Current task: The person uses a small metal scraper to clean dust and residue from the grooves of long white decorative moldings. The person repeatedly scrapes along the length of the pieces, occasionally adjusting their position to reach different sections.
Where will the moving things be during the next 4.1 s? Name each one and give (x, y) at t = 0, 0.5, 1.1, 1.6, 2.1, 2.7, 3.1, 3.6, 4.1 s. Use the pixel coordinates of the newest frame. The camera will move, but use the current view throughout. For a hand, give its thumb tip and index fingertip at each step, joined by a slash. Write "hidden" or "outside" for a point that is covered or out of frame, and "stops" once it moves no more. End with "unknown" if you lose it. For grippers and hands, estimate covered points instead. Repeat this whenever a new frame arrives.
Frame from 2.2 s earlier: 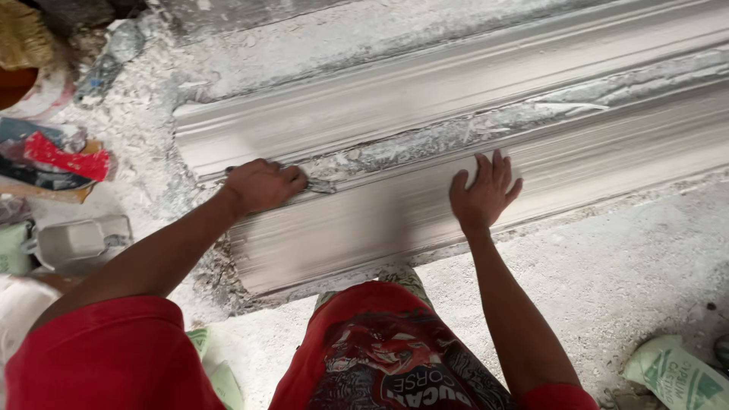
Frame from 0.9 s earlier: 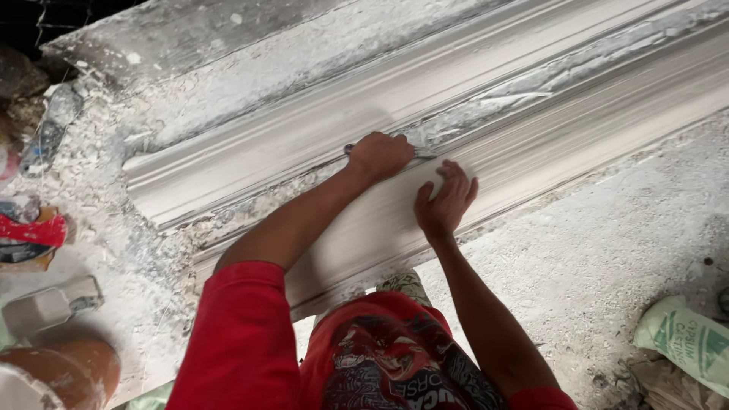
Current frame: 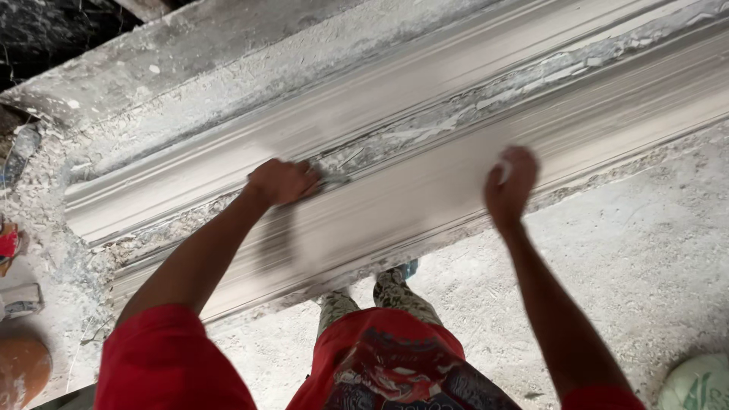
small metal scraper: (312, 179) (396, 137) (448, 118) (498, 102) (473, 111) (468, 118) (586, 59) (519, 104) (541, 96)
left hand: (320, 185)/(317, 174) (411, 145)/(404, 141) (451, 123)/(452, 119) (503, 106)/(499, 104) (487, 116)/(479, 116) (475, 124)/(477, 116) (593, 69)/(588, 72) (509, 114)/(519, 98) (538, 109)/(542, 94)
right hand: (499, 159)/(503, 148) (532, 147)/(544, 131) (520, 154)/(532, 137) (515, 156)/(527, 139) (495, 171)/(511, 146) outside/(720, 131) outside outside outside

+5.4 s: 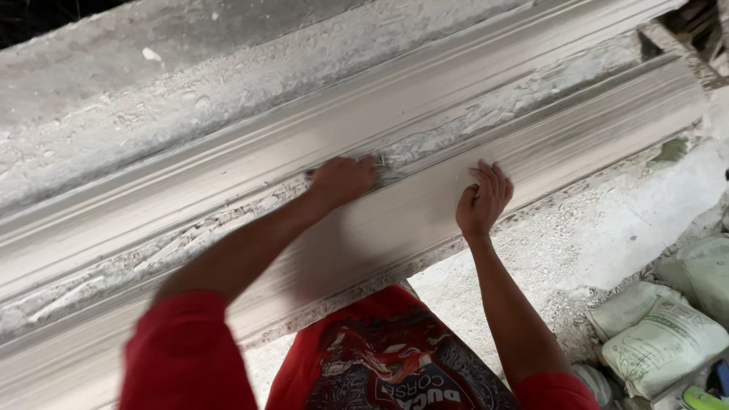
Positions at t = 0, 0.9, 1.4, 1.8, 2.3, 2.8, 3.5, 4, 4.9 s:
small metal scraper: (362, 174) (387, 157) (397, 151) (381, 178) (388, 185) (386, 186) (385, 187) (381, 170) (389, 163)
left hand: (365, 179)/(365, 169) (393, 167)/(383, 163) (398, 160)/(399, 154) (382, 179)/(381, 169) (396, 185)/(388, 175) (398, 183)/(388, 174) (389, 190)/(388, 177) (387, 180)/(391, 162) (399, 173)/(403, 160)
right hand: (476, 185)/(470, 172) (470, 186)/(466, 173) (460, 194)/(462, 178) (518, 147)/(515, 127) (503, 143)/(499, 123) (465, 156)/(454, 136) (521, 149)/(519, 130) (594, 137)/(597, 122) (588, 142)/(591, 125)

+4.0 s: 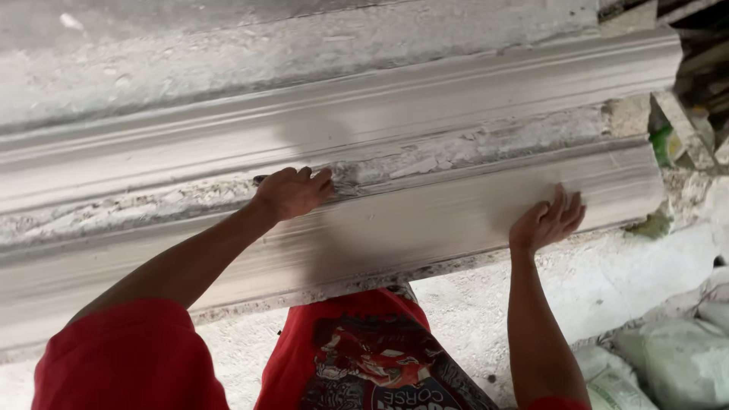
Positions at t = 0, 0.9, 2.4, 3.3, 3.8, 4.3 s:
small metal scraper: (317, 186) (327, 180) (449, 161) (461, 154) (541, 139) (552, 137)
left hand: (320, 197)/(330, 180) (334, 193)/(344, 180) (448, 167)/(448, 163) (466, 159)/(460, 155) (548, 144)/(540, 143) (560, 136)/(553, 135)
right hand: (549, 202)/(559, 187) (542, 206)/(552, 189) (529, 213)/(542, 192) (612, 188)/(636, 178) (614, 179)/(611, 168) (612, 180)/(605, 172)

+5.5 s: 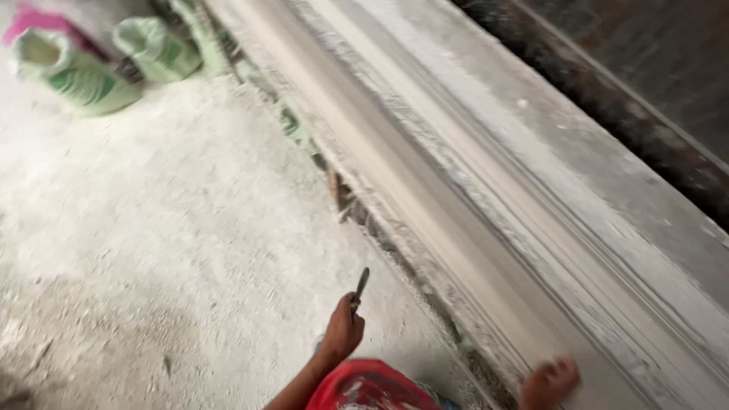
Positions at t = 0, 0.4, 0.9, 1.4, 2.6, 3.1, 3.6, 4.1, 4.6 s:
small metal scraper: (359, 292) (232, 286) (223, 225) (252, 123) (237, 38) (224, 22) (227, 20) (235, 30) (214, 56)
left hand: (356, 316)/(355, 294) (242, 300)/(234, 288) (231, 230)/(225, 226) (254, 133)/(252, 128) (239, 41)/(233, 41) (230, 26)/(226, 28) (231, 20)/(229, 23) (238, 36)/(232, 33) (211, 60)/(213, 60)
right hand: (560, 349)/(572, 344) (419, 237)/(420, 231) (353, 160)/(353, 160) (310, 94)/(309, 93) (301, 74)/(308, 63) stops

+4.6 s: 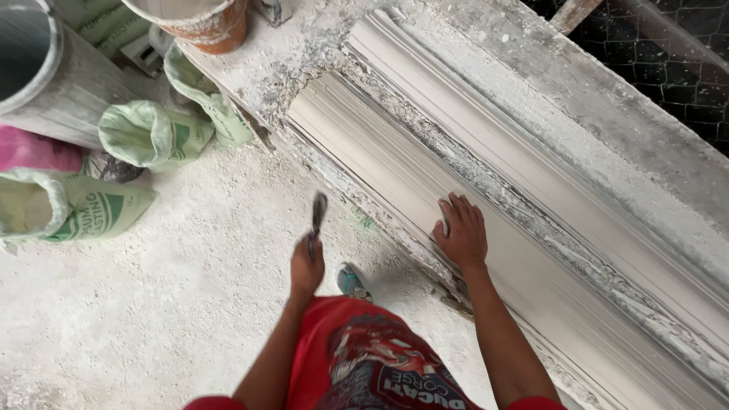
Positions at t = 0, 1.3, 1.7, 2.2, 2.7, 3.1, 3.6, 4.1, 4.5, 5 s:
small metal scraper: (317, 223) (336, 184) (343, 189) (376, 220) (368, 208) (414, 249) (424, 256) (434, 264) (456, 281) (519, 349)
left hand: (319, 235)/(315, 226) (315, 185)/(330, 189) (319, 190)/(335, 193) (357, 218)/(372, 221) (342, 203)/(357, 208) (396, 249)/(404, 247) (410, 260)/(416, 260) (411, 263)/(426, 265) (435, 280)/(443, 283) (498, 351)/(508, 350)
right hand: (440, 221)/(443, 200) (407, 300)/(431, 292) (399, 308)/(421, 303) (401, 315)/(419, 311) (394, 301)/(406, 295) (391, 301)/(401, 295) (395, 353)/(404, 347) outside/(442, 406) outside/(483, 403) outside/(493, 403)

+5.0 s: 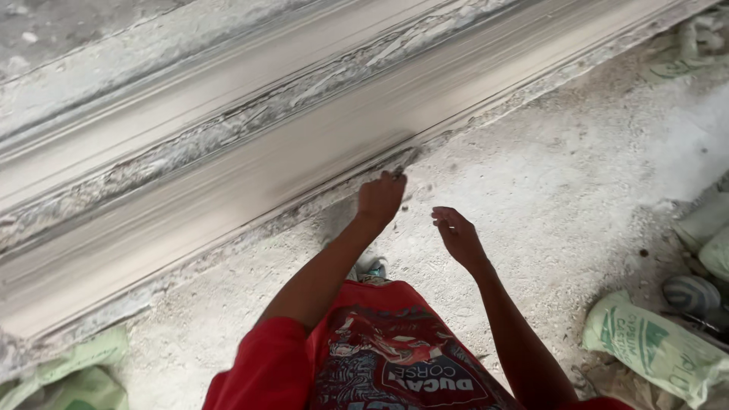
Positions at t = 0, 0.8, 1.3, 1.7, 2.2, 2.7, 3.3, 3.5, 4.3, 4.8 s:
small metal scraper: (400, 169) (383, 172) (445, 136) (456, 130) (483, 125) (504, 111) (544, 88) (563, 76) (631, 51) (624, 57)
left hand: (394, 188)/(398, 178) (378, 193)/(383, 183) (436, 159)/(439, 152) (449, 151)/(453, 142) (481, 142)/(483, 133) (500, 130)/(504, 120) (541, 102)/(538, 94) (562, 89)/(560, 82) (631, 71)/(626, 64) (624, 72)/(622, 66)
right hand: (441, 221)/(436, 210) (470, 226)/(467, 216) (504, 182)/(497, 174) (511, 159)/(503, 151) (533, 159)/(527, 153) (559, 154)/(554, 146) (618, 117)/(608, 112) (623, 95)/(615, 89) (631, 85)/(622, 82) (647, 81)/(636, 79)

